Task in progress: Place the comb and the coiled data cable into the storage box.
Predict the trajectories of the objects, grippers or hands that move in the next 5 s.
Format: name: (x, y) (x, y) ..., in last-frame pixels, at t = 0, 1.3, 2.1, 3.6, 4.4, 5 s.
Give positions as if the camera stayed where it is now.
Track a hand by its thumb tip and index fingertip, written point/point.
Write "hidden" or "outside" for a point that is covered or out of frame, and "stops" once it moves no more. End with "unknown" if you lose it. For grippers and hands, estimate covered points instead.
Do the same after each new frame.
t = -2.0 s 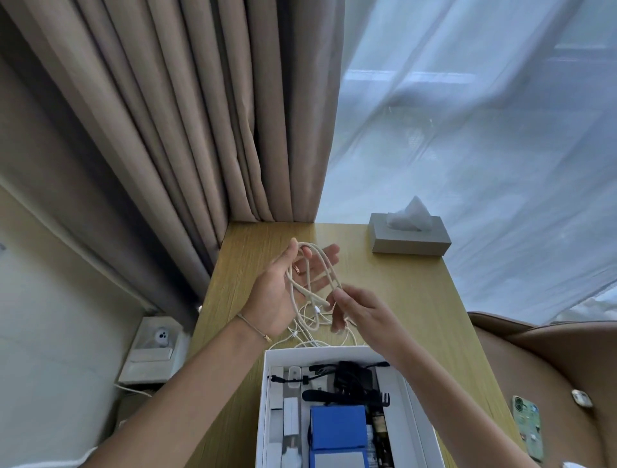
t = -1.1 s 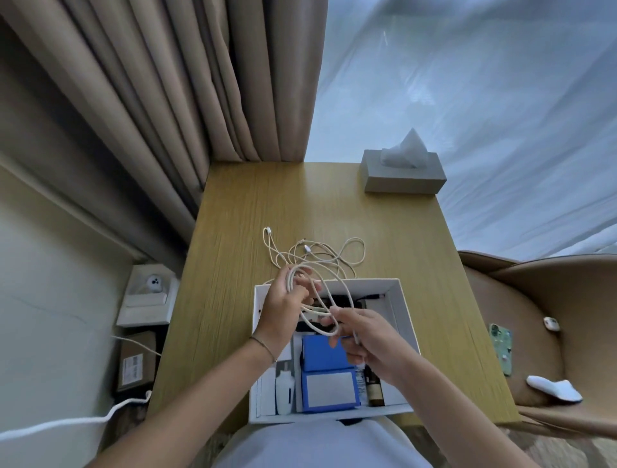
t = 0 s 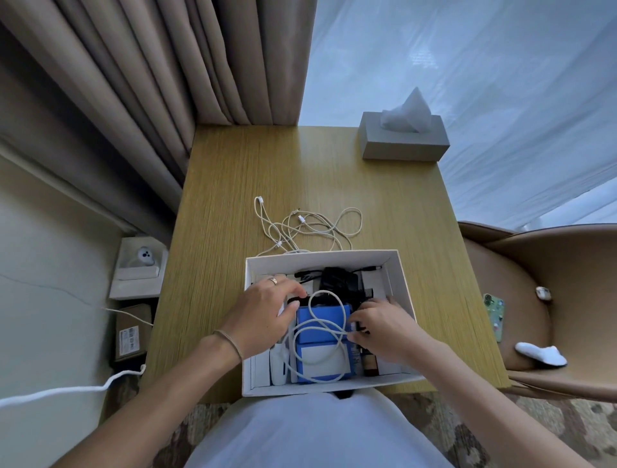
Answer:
thick white data cable: (318, 338) (322, 322) stops
long white data cable: (287, 230) (302, 210) (343, 192) (292, 166) (250, 176) (248, 157)
left hand: (296, 298)/(306, 293) (338, 233)/(340, 228) (362, 219)/(345, 219) (318, 151)/(303, 109) (253, 169)/(248, 181) (272, 143)/(273, 184)
right hand: (346, 330)/(348, 320) (363, 211)/(354, 212) (381, 200)/(373, 197) (319, 168)/(317, 191) (321, 173)/(320, 192) (274, 207)/(293, 242)

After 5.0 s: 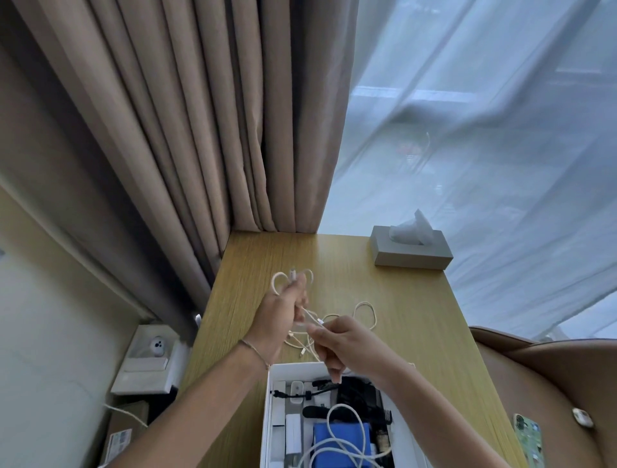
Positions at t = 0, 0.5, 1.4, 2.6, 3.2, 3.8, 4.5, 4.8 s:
long white data cable: (297, 299) (264, 296) (313, 328) (334, 367) (267, 309) (323, 328) (249, 314) (281, 320)
left hand: (306, 271)/(306, 307) (288, 266)/(264, 286) (333, 304)/(346, 315) (347, 324)/(364, 372) (273, 276)/(276, 295) (325, 330)/(347, 318) (243, 282)/(252, 301) (287, 301)/(303, 309)
right hand: (304, 325)/(320, 359) (381, 312)/(368, 323) (314, 313)/(326, 358) (352, 327)/(367, 352) (393, 346)/(393, 371) (349, 366)/(341, 382) (394, 326)/(392, 341) (359, 338)/(359, 350)

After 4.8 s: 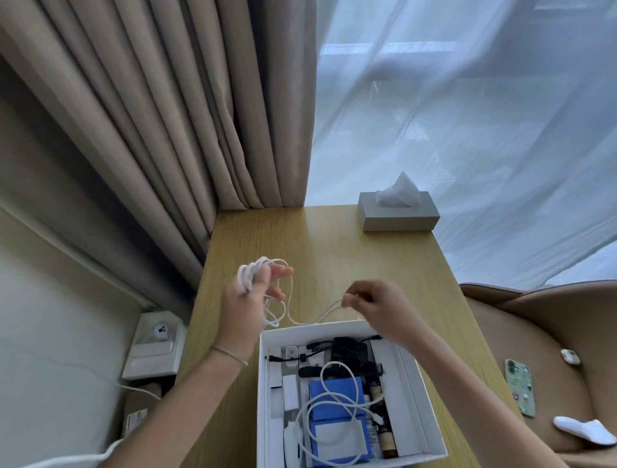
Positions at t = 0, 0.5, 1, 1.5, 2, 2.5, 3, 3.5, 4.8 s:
long white data cable: (265, 288) (287, 297) (273, 311) (323, 375) (339, 409) (345, 415) stops
thin cream data cable: (328, 313) (328, 313) (328, 313) (328, 313) (328, 313) (328, 313) (338, 283) (349, 289) (350, 245)
left hand: (265, 266)/(282, 272) (293, 272)/(293, 300) (272, 277)/(280, 312) (313, 324)/(328, 363) (328, 391)/(329, 389) (310, 367)/(318, 359) (313, 285)/(318, 282) (325, 306)/(320, 293) (342, 248)/(347, 251)
right hand: (341, 296)/(341, 307) (350, 282)/(355, 302) (357, 294)/(360, 310) (328, 365)/(334, 382) (348, 386)/(355, 401) (348, 365)/(351, 373) (351, 277)/(347, 280) (349, 280)/(345, 283) (322, 294)/(342, 234)

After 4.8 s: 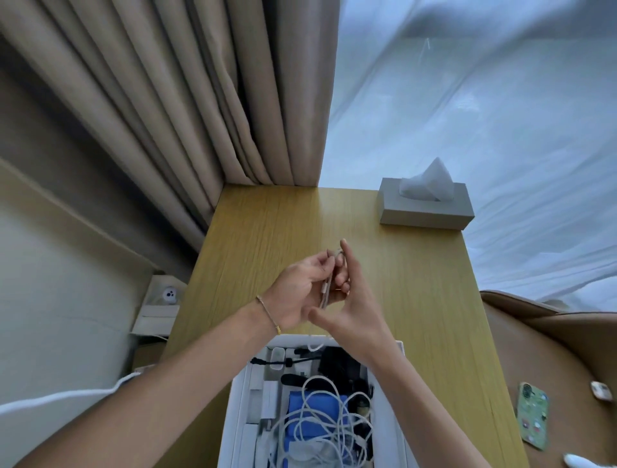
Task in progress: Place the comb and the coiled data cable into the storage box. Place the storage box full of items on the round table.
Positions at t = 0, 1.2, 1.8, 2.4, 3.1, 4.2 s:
white storage box: (316, 410) (316, 410) (316, 410) (323, 413) outside hidden
thin cream data cable: (328, 290) (305, 413) hidden hidden hidden hidden
left hand: (339, 260)/(343, 266) (249, 357)/(251, 326) (252, 394)/(222, 415) (240, 387)/(225, 415) (257, 375)/(225, 394) unknown
right hand: (307, 314)/(342, 241) (282, 404)/(289, 360) (396, 403)/(423, 424) (412, 413)/(430, 447) outside unknown

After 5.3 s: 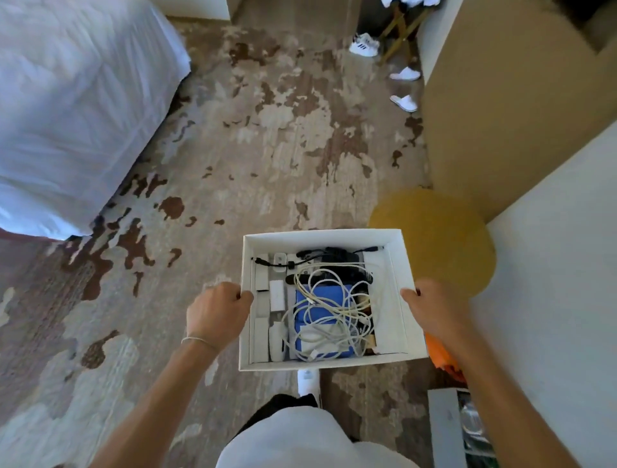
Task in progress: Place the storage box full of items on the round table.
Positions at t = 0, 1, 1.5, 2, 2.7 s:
white storage box: (330, 299) (452, 233) (450, 225) (450, 222) (460, 208)
left hand: (242, 292)/(233, 313) (397, 219)/(394, 227) (402, 213)/(399, 218) (403, 211)/(401, 215) (422, 194)/(419, 202)
right hand: (404, 289)/(423, 307) (500, 246)/(507, 258) (490, 236)/(496, 245) (488, 236)/(494, 243) (499, 227)/(503, 231)

